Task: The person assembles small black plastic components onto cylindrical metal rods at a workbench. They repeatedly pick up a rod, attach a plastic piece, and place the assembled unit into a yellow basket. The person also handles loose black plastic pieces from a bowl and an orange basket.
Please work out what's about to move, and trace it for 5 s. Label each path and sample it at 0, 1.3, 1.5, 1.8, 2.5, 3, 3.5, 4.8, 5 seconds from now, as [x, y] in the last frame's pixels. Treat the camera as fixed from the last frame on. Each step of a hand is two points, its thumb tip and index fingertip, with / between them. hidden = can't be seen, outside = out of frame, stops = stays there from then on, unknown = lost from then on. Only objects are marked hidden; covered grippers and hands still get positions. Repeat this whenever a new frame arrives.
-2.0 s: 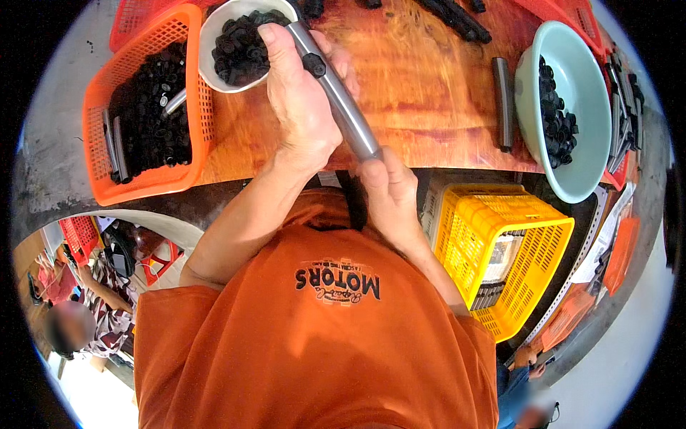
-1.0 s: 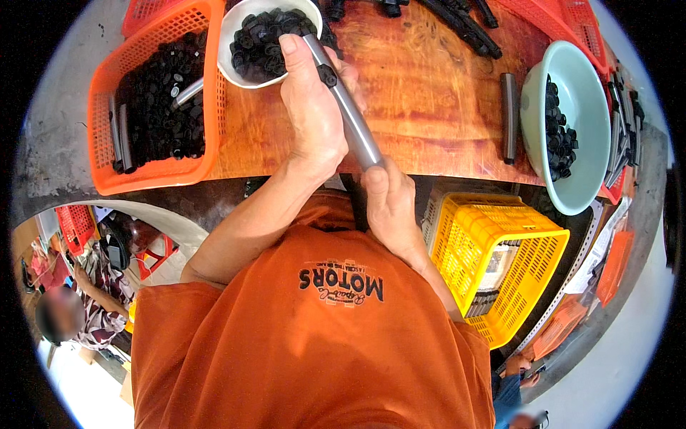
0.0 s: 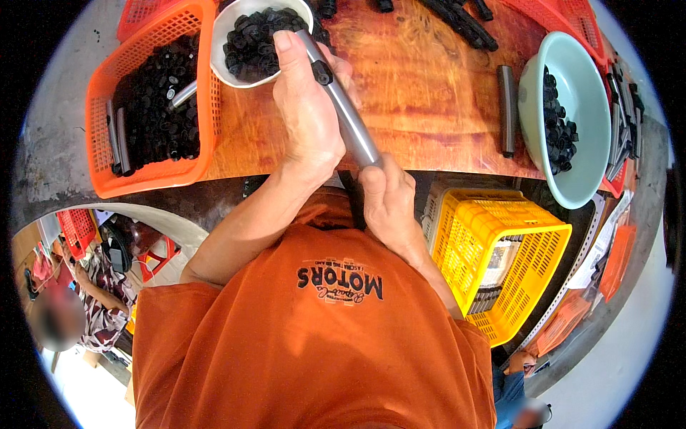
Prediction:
gray metal tube: [341, 100] [377, 114] [352, 131] [321, 148] [290, 160] [291, 150] [308, 141] [338, 145] [343, 147]
black oval plastic button: hidden hidden hidden hidden hidden hidden [317, 114] [348, 118] hidden
left hand: [271, 37]/[328, 61] [326, 40]/[378, 70] [316, 59]/[361, 84] [297, 89]/[331, 105] [259, 107]/[305, 117] [257, 95]/[298, 103] [274, 84]/[311, 92] [312, 80]/[360, 100] [319, 84]/[367, 107]
right hand: [360, 167]/[369, 173] [481, 205]/[491, 168] [435, 116]/[441, 104] [376, 58]/[376, 45] [272, 43]/[269, 47] [227, 25]/[224, 24] [327, 106]/[323, 102] [350, 154]/[353, 109] [347, 160]/[355, 114]

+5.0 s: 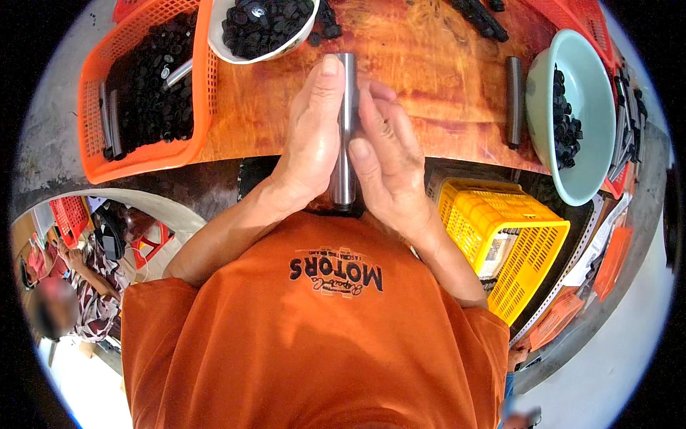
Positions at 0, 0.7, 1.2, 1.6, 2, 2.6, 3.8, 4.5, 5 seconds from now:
gray metal tube: [346, 129] [360, 138] [390, 178] [393, 160] [396, 148] [393, 153] [406, 158] [401, 165] [407, 161]
left hand: [323, 61]/[372, 88] [341, 71]/[372, 92] [406, 134]/[386, 147] [410, 125]/[386, 135] [418, 125]/[388, 131] [435, 86]/[438, 56] [433, 87]/[452, 57] [428, 95]/[452, 64] [430, 94]/[452, 61]
right hand: [350, 142]/[361, 94] [345, 168]/[372, 101] [398, 186]/[390, 154] [402, 166]/[398, 140] [400, 160]/[394, 166] [390, 161]/[385, 175] [387, 162]/[377, 169] [381, 168]/[373, 180] [392, 161]/[374, 183]

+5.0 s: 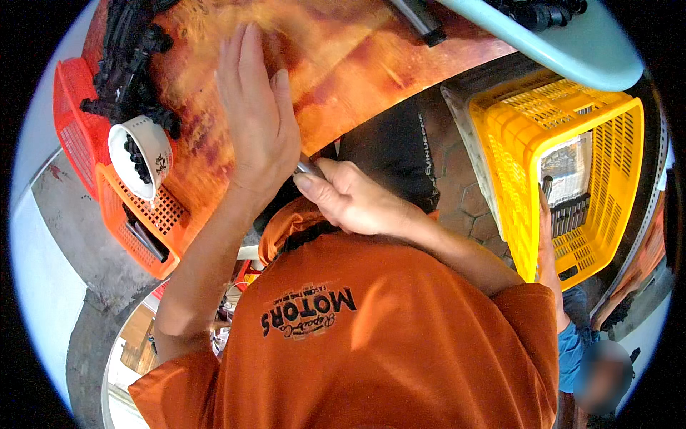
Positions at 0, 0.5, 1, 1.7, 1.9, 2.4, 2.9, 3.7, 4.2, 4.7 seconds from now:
gray metal tube: [309, 168] [317, 188] [307, 174] [283, 152] [254, 140] [237, 143] [225, 146] [241, 166] [252, 185] [254, 175]
black oval plastic button: hidden hidden hidden hidden [246, 121] [231, 129] [219, 118] [240, 148] [258, 184] [267, 177]
black round end cap: hidden hidden hidden hidden hidden hidden hidden outside [208, 136] [236, 122]
left hand: [281, 78]/[256, 32] [284, 67]/[260, 24] [285, 82]/[260, 33] [193, 74]/[184, 41] [215, 136]/[221, 102] [233, 145]/[244, 134] [221, 141]/[240, 137] [230, 173]/[262, 157] [246, 207]/[273, 193] [271, 195]/[256, 172]
right hand: [296, 179]/[315, 195] [310, 161]/[321, 197] [297, 185]/[324, 181] [287, 182]/[305, 163] [279, 173]/[285, 132] [265, 174]/[257, 137] unknown

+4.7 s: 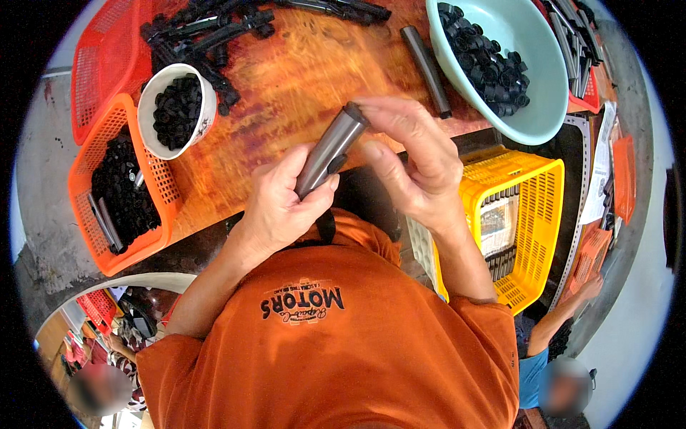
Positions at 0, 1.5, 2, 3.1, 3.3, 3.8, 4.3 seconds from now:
gray metal tube: [325, 159] [303, 172] [305, 201] [303, 209] [305, 190] [291, 184] [289, 201]
black oval plastic button: [337, 163] [315, 160] [310, 180] [315, 207] [318, 186] [296, 185] [296, 185]
black round end cap: [357, 112] [359, 138] [363, 163] hidden hidden [327, 150] [330, 150]
left hand: [332, 179]/[329, 157] [292, 199]/[303, 161] [282, 200]/[327, 188] [297, 227]/[310, 182] [300, 209]/[304, 168] [297, 193]/[301, 201] [290, 189]/[314, 194]
right hand: [370, 143]/[367, 114] [349, 159]/[344, 124] [386, 208]/[253, 97] [320, 214]/[274, 91] [350, 86]/[302, 80] [323, 68]/[247, 72] [342, 83]/[247, 70]

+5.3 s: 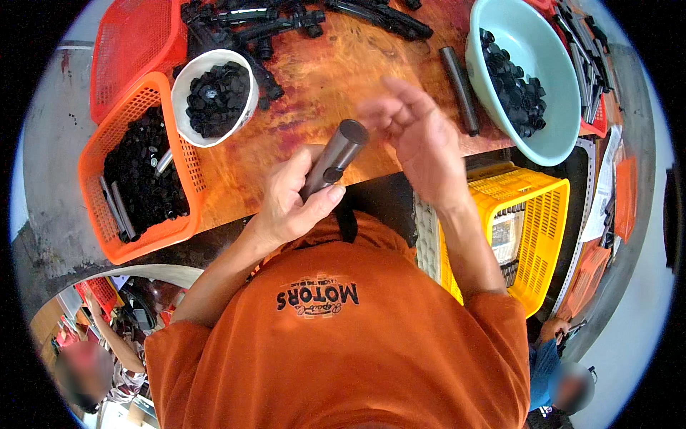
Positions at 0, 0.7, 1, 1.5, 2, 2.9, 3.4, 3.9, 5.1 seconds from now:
gray metal tube: [328, 169] [330, 173] [333, 159] [333, 150] [315, 146] [318, 162] [336, 166] [368, 172] [388, 134]
black oval plastic button: [332, 175] hidden hidden hidden [306, 126] [311, 147] [330, 145] hidden hidden
black round end cap: [353, 131] [349, 150] [352, 123] [349, 111] [294, 81] [292, 103] [315, 105] [348, 123] [381, 86]
left hand: [340, 190]/[334, 160] [339, 194]/[344, 166] [328, 179]/[338, 174] [328, 164]/[340, 175] [299, 143]/[327, 127] [320, 156]/[331, 154] [286, 134]/[341, 144] [303, 128]/[311, 117] [385, 108]/[363, 89]
right hand: [434, 111]/[382, 80] [337, 186]/[359, 102] [341, 156]/[347, 110] [338, 138]/[347, 115] [378, 134]/[369, 125] [316, 208]/[321, 201] [339, 183]/[330, 195] [362, 198]/[385, 180] [384, 163]/[408, 165]

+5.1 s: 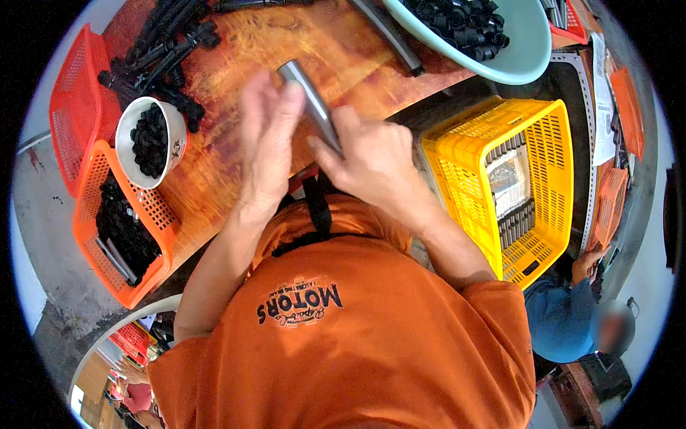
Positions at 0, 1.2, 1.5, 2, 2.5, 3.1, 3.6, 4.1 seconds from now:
gray metal tube: [317, 109] [292, 128] [311, 132] [387, 135] [504, 178] [479, 178] [468, 178] [468, 178]
gray metal tube: [388, 31] [321, 104] [337, 112] [420, 114] [514, 178] [484, 184] [472, 191] [475, 190]
left hand: [289, 86]/[275, 74] [306, 83]/[308, 76] [328, 94]/[331, 74] [433, 143]/[409, 90] [290, 132]/[295, 125] [273, 143]/[278, 134] [273, 145]/[275, 141] [266, 154]/[269, 147]
right hand: [319, 142]/[349, 134] [348, 147]/[342, 143] [370, 143]/[351, 146] [413, 173]/[434, 134] [505, 198]/[514, 193] [468, 185]/[468, 192] [466, 185]/[465, 202] [476, 184]/[473, 189]

